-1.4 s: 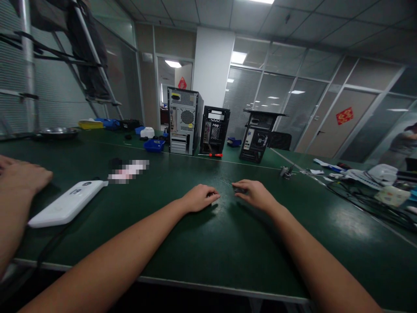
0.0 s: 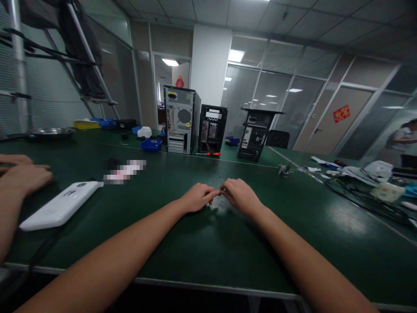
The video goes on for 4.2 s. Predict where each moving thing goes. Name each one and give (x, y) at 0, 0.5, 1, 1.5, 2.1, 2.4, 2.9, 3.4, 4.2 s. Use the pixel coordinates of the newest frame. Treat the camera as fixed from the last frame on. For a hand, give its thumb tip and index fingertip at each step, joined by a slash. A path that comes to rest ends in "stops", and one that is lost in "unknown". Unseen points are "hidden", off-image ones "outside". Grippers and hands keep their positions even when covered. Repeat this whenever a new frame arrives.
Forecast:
small gray metal part: (222, 191) (254, 191) (277, 192) (276, 190) (276, 189) (276, 189) (268, 187) (220, 196) (226, 194)
right hand: (222, 192)/(223, 191) (271, 180)/(269, 182) (281, 175)/(281, 175) (275, 182)/(276, 185) (274, 186)/(278, 189) (276, 187)/(276, 188) (267, 190)/(264, 183) (219, 200)/(214, 194) (226, 197)/(218, 188)

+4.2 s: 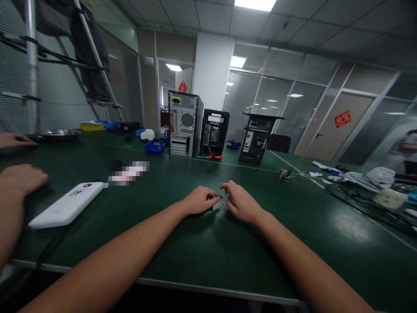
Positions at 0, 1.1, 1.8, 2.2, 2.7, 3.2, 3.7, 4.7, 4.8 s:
small gray metal part: (228, 197) hidden (272, 190) (270, 189) (268, 190) stops
right hand: (229, 200)/(220, 191) (264, 185)/(263, 188) (277, 183)/(277, 183) (274, 184)/(275, 184) (270, 183)/(270, 184) (270, 184)/(270, 185) stops

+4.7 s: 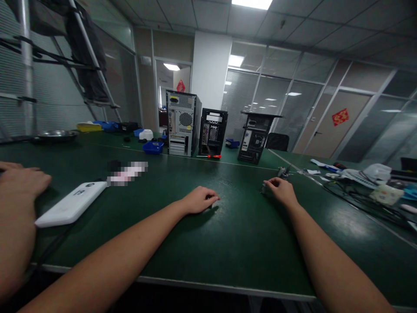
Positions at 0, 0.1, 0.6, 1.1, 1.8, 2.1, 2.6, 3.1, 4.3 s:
left hand: (219, 199)/(220, 201) (220, 200)/(220, 201) (220, 200)/(221, 201) (219, 199)/(220, 201) (219, 200)/(220, 201) (219, 199)/(220, 201) (219, 200)/(220, 200) (219, 199)/(220, 201) (198, 189)/(198, 188)

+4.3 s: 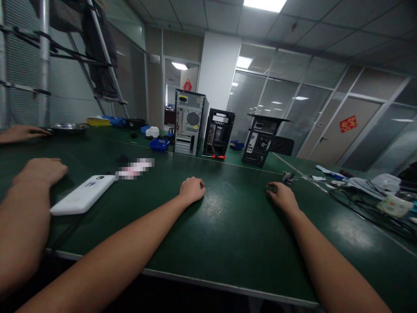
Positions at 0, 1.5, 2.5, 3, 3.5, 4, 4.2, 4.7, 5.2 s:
small gray metal part: (269, 189) (223, 194) hidden hidden hidden (318, 211) (319, 211) (317, 209) (316, 209)
left hand: (204, 189)/(204, 187) (223, 196)/(221, 200) (201, 188)/(195, 191) (190, 187)/(182, 192) stops
right hand: (269, 191)/(268, 185) (221, 198)/(222, 195) (303, 193)/(301, 194) (311, 198)/(306, 198) (321, 200)/(313, 198) (322, 199)/(314, 203) (323, 199)/(313, 202) (322, 199)/(324, 203) (319, 201)/(324, 205)

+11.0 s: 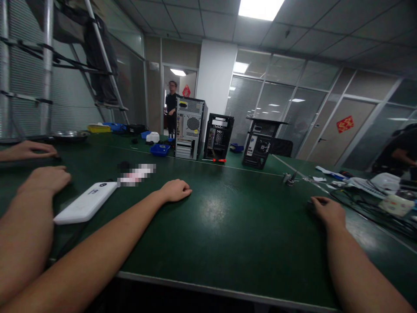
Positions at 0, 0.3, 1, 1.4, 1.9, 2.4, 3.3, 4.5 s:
small gray metal part: (311, 205) (311, 205) (310, 205) (310, 205) (308, 206) (308, 205) (307, 206) (242, 193)
left hand: (193, 192)/(184, 197) (193, 192)/(184, 197) (193, 192)/(185, 197) (210, 194)/(204, 195) unknown
right hand: (312, 199)/(315, 201) (313, 197)/(314, 200) (313, 198)/(314, 201) (311, 198)/(314, 200) (309, 197)/(313, 200) (311, 198)/(313, 200) (309, 199)/(311, 203) (240, 194)/(236, 187)

